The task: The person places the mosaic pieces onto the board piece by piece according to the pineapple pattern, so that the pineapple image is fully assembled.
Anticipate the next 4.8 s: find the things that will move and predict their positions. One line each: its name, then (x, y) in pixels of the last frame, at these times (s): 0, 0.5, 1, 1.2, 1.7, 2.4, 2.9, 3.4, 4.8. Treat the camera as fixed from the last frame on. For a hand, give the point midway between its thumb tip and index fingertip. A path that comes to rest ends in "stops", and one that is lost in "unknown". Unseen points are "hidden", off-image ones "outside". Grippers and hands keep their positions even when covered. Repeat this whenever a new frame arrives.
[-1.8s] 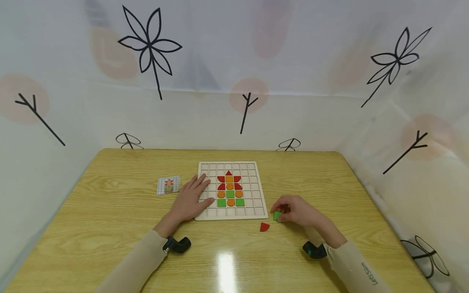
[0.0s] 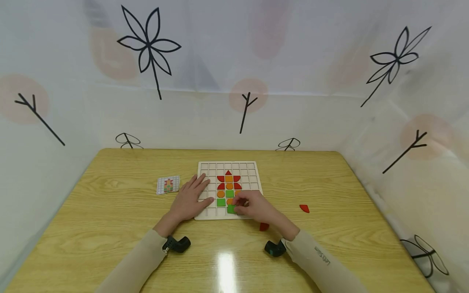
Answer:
red quarter-circle mosaic piece: (305, 208) (305, 208) (305, 208) (305, 208) (305, 208) (305, 208) (304, 206) (291, 198) (240, 211)
right hand: (242, 210) (241, 211) (248, 206) (262, 199) (305, 198) (315, 206) (315, 207) (301, 198) (251, 210)

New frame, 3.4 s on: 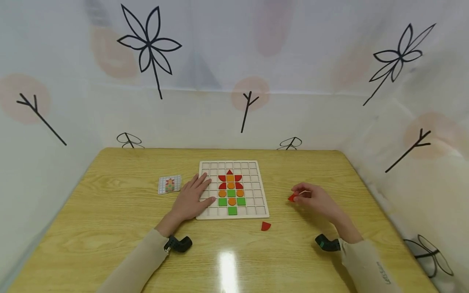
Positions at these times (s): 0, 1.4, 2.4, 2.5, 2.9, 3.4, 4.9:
red quarter-circle mosaic piece: (292, 198) (242, 210) (241, 210) (241, 210) (241, 210) (241, 210) hidden
red quarter-circle mosaic piece: (265, 226) (265, 226) (265, 226) (265, 226) (265, 226) (266, 225) (234, 204)
right hand: (303, 198) (252, 209) (274, 208) (277, 212) (275, 225) (274, 227) (241, 205)

